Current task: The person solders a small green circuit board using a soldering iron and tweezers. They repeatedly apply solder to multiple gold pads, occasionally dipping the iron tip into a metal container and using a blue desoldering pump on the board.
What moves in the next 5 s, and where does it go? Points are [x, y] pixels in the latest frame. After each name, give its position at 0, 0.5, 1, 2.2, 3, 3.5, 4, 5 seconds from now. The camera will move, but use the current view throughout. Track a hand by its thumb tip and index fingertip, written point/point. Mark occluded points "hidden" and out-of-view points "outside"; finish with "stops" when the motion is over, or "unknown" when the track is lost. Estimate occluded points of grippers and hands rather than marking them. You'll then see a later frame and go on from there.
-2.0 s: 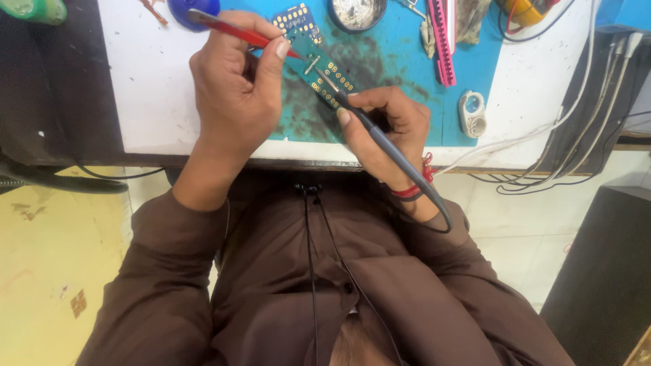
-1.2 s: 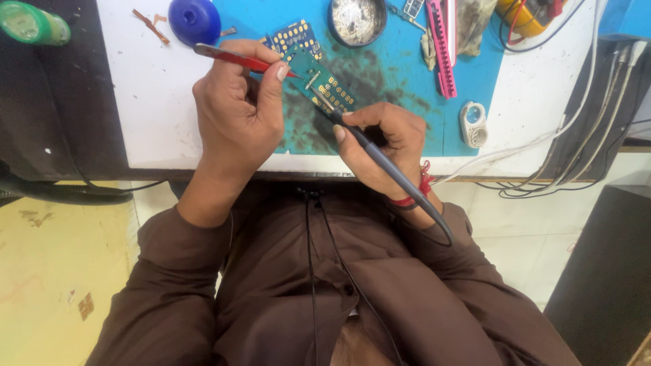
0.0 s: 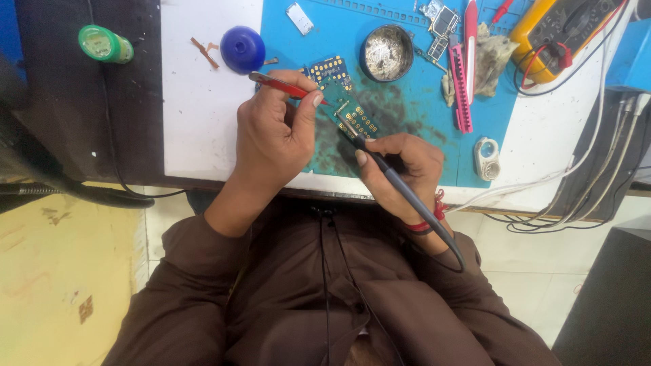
grey soldering iron: [397, 183] [396, 184] [397, 185] [408, 181] [411, 173] [517, 143] [527, 155] [495, 182]
red tweezers: [288, 88] [287, 89] [287, 89] [304, 100] [306, 98] stops
left hand: [318, 92]/[311, 89] [318, 93]/[310, 89] [318, 93]/[310, 89] [336, 106]/[324, 101] [336, 107]/[326, 98] [337, 112]/[326, 102] stops
right hand: [363, 154]/[373, 145] [364, 155]/[373, 147] [362, 156]/[372, 147] [377, 152]/[387, 148] [387, 149]/[395, 140] [486, 116]/[553, 114] [509, 135]/[533, 113] [454, 152]/[443, 153]

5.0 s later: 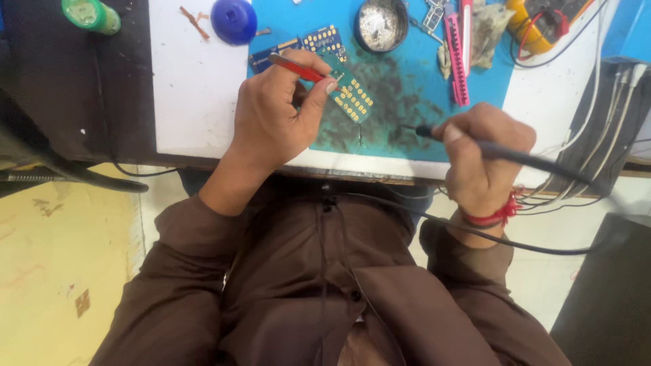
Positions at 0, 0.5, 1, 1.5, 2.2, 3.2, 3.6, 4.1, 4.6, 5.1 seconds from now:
grey soldering iron: [493, 150] [447, 138] [410, 154] stops
right hand: [452, 121]/[440, 123] [434, 129]/[432, 107] [380, 125]/[392, 120] [375, 128]/[386, 125] stops

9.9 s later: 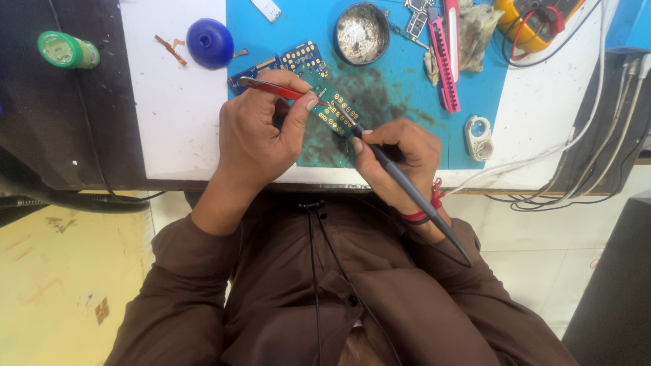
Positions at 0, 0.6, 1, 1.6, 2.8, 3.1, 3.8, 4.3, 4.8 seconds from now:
grey soldering iron: [393, 170] [393, 170] [393, 169] [394, 165] [408, 173] [407, 172] [403, 172] [399, 173] [390, 179]
red tweezers: [279, 89] [279, 89] [279, 89] [278, 90] hidden hidden hidden [164, 18] [164, 18]
round blue desoldering wick dispenser: [210, 44] [210, 44] [210, 44] [210, 44] [210, 44] [210, 44] [202, 43] [302, 100] [303, 103]

